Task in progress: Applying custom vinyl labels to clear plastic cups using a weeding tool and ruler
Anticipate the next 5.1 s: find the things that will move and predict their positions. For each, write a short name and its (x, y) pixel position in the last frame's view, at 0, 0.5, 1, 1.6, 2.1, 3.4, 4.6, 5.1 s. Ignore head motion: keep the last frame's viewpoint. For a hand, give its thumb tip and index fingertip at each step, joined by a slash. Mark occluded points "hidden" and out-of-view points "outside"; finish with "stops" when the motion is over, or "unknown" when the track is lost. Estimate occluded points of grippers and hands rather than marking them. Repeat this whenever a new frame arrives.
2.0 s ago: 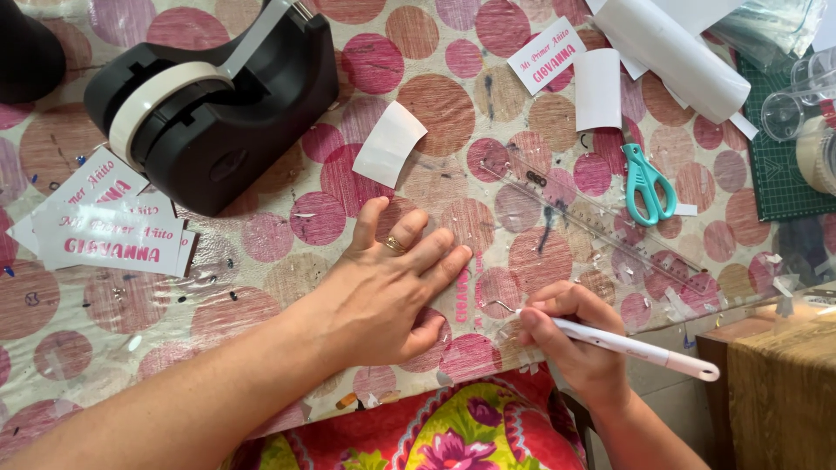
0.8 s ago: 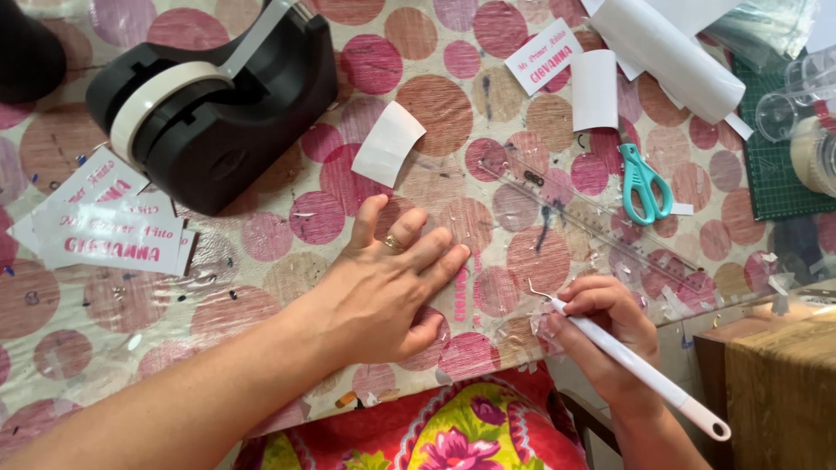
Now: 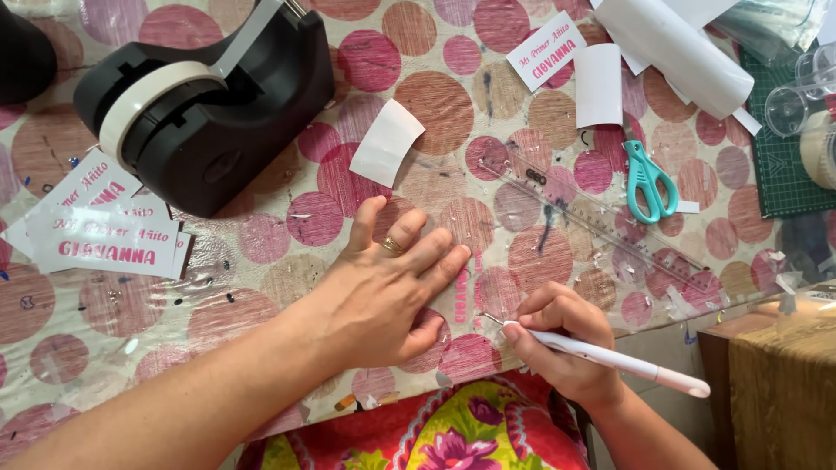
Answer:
white weeding tool: (601, 355) (609, 355) (612, 354) (612, 358) (610, 357) (628, 358) (629, 316) (630, 319)
right hand: (506, 330)/(535, 334) (513, 330)/(541, 335) (517, 326)/(546, 333) (516, 327)/(545, 336) (516, 326)/(542, 334) (528, 326)/(560, 340) (535, 307)/(566, 320) (537, 307)/(567, 320)

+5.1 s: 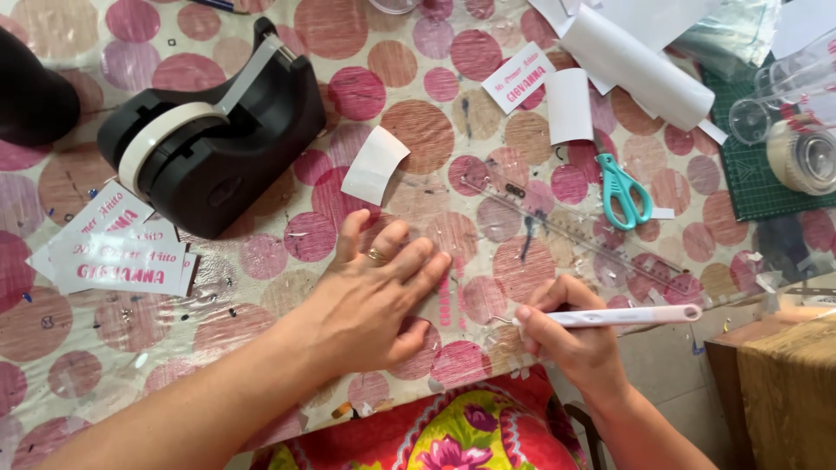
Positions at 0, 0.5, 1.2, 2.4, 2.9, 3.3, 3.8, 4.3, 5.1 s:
white weeding tool: (604, 317) (601, 319) (645, 316) hidden (623, 258) (623, 258) (598, 308) (561, 353) (561, 313)
pink vinyl label on clear transfer tape: (451, 295) (451, 295) (451, 295) (450, 322) (445, 333) (437, 331) stops
left hand: (429, 329)/(446, 256) (431, 327)/(445, 253) (428, 322)/(445, 246) (418, 348)/(510, 310) (445, 374)/(437, 316) (436, 370)/(420, 303) (438, 365)/(411, 292) (438, 361)/(406, 287) (440, 365)/(414, 295)
right hand: (519, 311)/(548, 322) (514, 313)/(542, 321) (573, 313)/(586, 321) (548, 278)/(533, 280) (574, 292)/(586, 262) (580, 265)/(609, 247) (563, 308)/(560, 292) (503, 323)/(510, 322) (517, 304)/(519, 307)

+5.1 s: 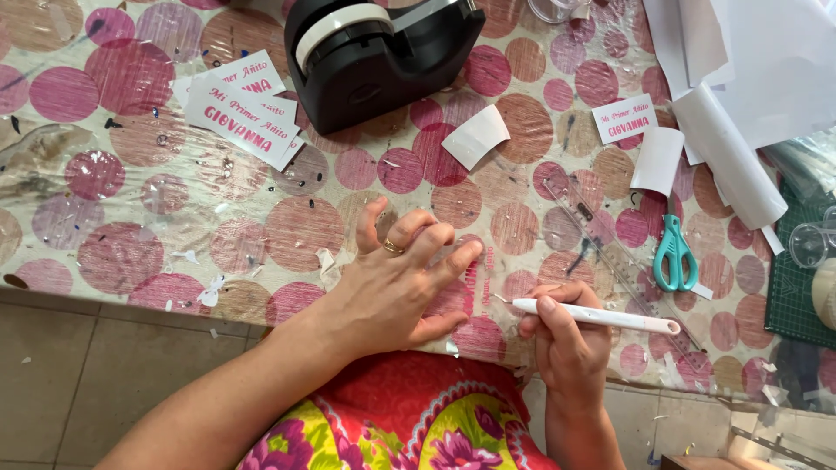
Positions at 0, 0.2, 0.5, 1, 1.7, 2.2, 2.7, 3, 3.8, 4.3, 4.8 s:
white weeding tool: (590, 315) (593, 315) (593, 314) (573, 253) (557, 255) stops
pink vinyl label on clear transfer tape: (475, 287) (475, 287) (475, 287) (449, 274) (500, 277) (658, 267) outside outside hidden hidden outside
clear plastic cup: outside outside outside outside outside outside outside outside outside outside (777, 79)
clear plastic cup: (554, 9) (554, 9) (554, 9) (554, 9) (554, 9) (554, 9) outside outside outside outside outside
left hand: (464, 319)/(471, 247) (463, 321)/(473, 248) (463, 320)/(473, 247) (401, 280)/(482, 278) (409, 265)/(493, 272) (545, 70)/outside outside outside (695, 55)/outside outside outside
right hand: (546, 300)/(546, 304) (548, 299)/(553, 299) (548, 300)/(554, 301) (557, 286)/(575, 272) (563, 293)/(574, 301) (725, 288)/(744, 292) outside outside unknown

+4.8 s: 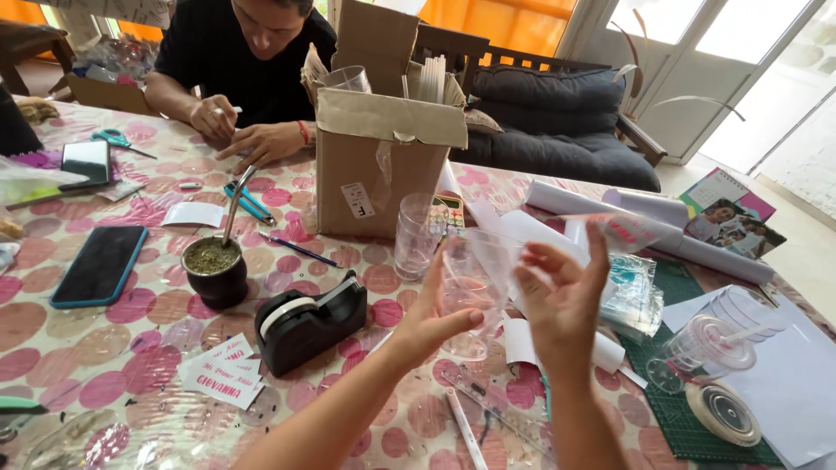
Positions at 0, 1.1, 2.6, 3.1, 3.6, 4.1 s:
pink vinyl label on clear transfer tape: (624, 232) (510, 266) (503, 280) (482, 275) (494, 288) (514, 276)
clear plastic cup: (473, 294) (423, 331) (414, 330) (416, 328) (420, 333) (387, 311)
clear plastic wrapper: (494, 272) (437, 312) (424, 311) (427, 308) (430, 311) (433, 300)
left hand: (484, 310)/(445, 228) (445, 367)/(393, 287) (444, 361)/(396, 290) (441, 360)/(398, 289) (423, 350)/(392, 282) (408, 332)/(375, 283)
right hand: (516, 274)/(598, 225) (463, 317)/(514, 275) (438, 325)/(495, 300) (441, 318)/(459, 296) (464, 338)/(482, 300) (450, 323)/(519, 280)

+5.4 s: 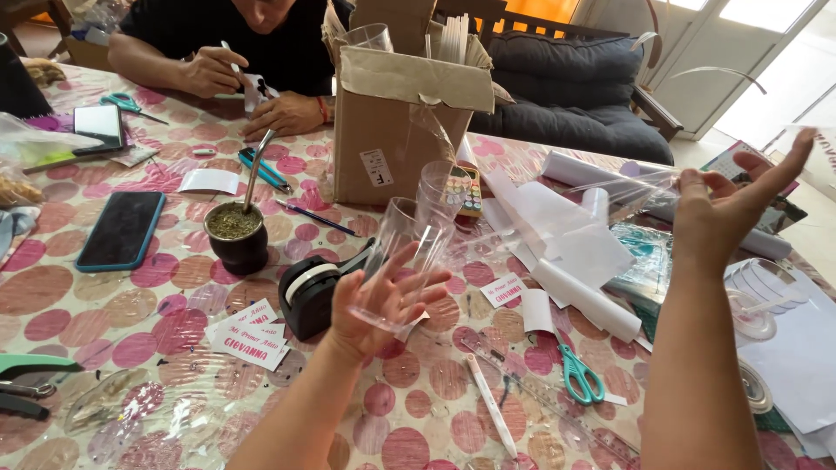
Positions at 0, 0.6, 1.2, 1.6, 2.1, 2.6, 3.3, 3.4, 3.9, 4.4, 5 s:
pink vinyl label on clear transfer tape: (810, 138) (551, 172) (493, 268) (469, 283) (437, 304) (443, 297) stops
clear plastic cup: (401, 265) (381, 251) (395, 254) (406, 268) (435, 289) stops
clear plastic wrapper: (588, 209) (486, 250) (553, 258) (611, 265) stops
left hand: (361, 275)/(415, 247) (375, 285)/(388, 228) (399, 282)/(392, 234) (382, 259)/(392, 239) (406, 270)/(410, 242) (406, 273)/(414, 243) (425, 292)/(412, 244) (424, 290)/(414, 244) (419, 285)/(414, 244) (436, 300)/(413, 245) (439, 304)/(414, 245)
right hand: (689, 172)/(810, 136) (483, 220)/(545, 180) (441, 307)/(478, 253) (499, 322)/(493, 308) (463, 297)/(466, 290) (463, 293)/(470, 284) (483, 287)/(471, 283) (483, 287)/(471, 283) (463, 296)/(470, 282) stops

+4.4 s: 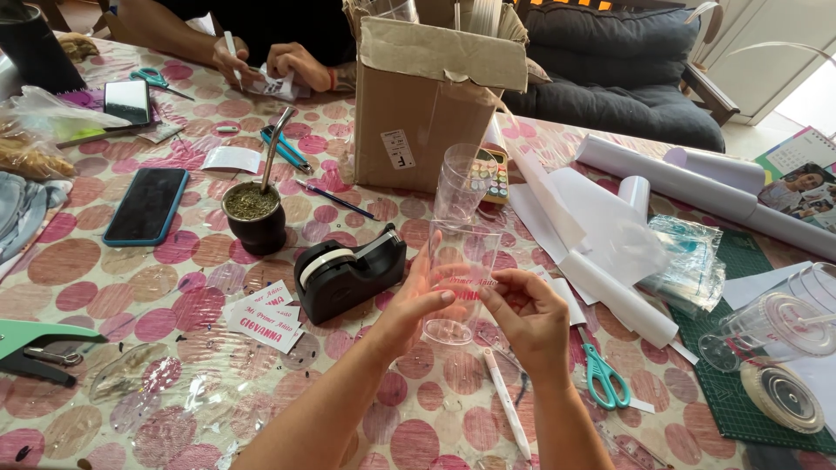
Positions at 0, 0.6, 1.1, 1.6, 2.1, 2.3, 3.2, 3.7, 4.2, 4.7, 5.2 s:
clear plastic cup: (458, 283) (459, 283) (454, 281) (457, 278) (457, 279) (462, 286) (448, 272) (479, 278) (499, 275) (513, 268) (520, 265)
dark mate gourd with metal straw: (255, 217) (255, 217) (255, 217) (255, 217) (255, 217) (255, 217) (255, 217) (255, 217) (252, 213) (241, 213) (268, 273)
left hand: (455, 294)/(434, 233) (458, 298)/(435, 233) (437, 283)/(439, 233) (415, 259)/(439, 231) (428, 260)/(433, 237) (460, 293)/(432, 240) (446, 286)/(410, 240) (356, 254)/(300, 221) (285, 223)/(221, 205) (269, 217)/(222, 196) (282, 303)/(274, 241)
right hand: (479, 291)/(494, 275) (478, 290)/(493, 274) (516, 283)/(526, 262) (478, 296)/(484, 280) (468, 310)/(455, 295) (483, 277)/(496, 237) (486, 287)/(473, 254) (475, 276)/(504, 231) (484, 289)/(517, 247) (497, 285)/(533, 245) (505, 277)/(540, 243)

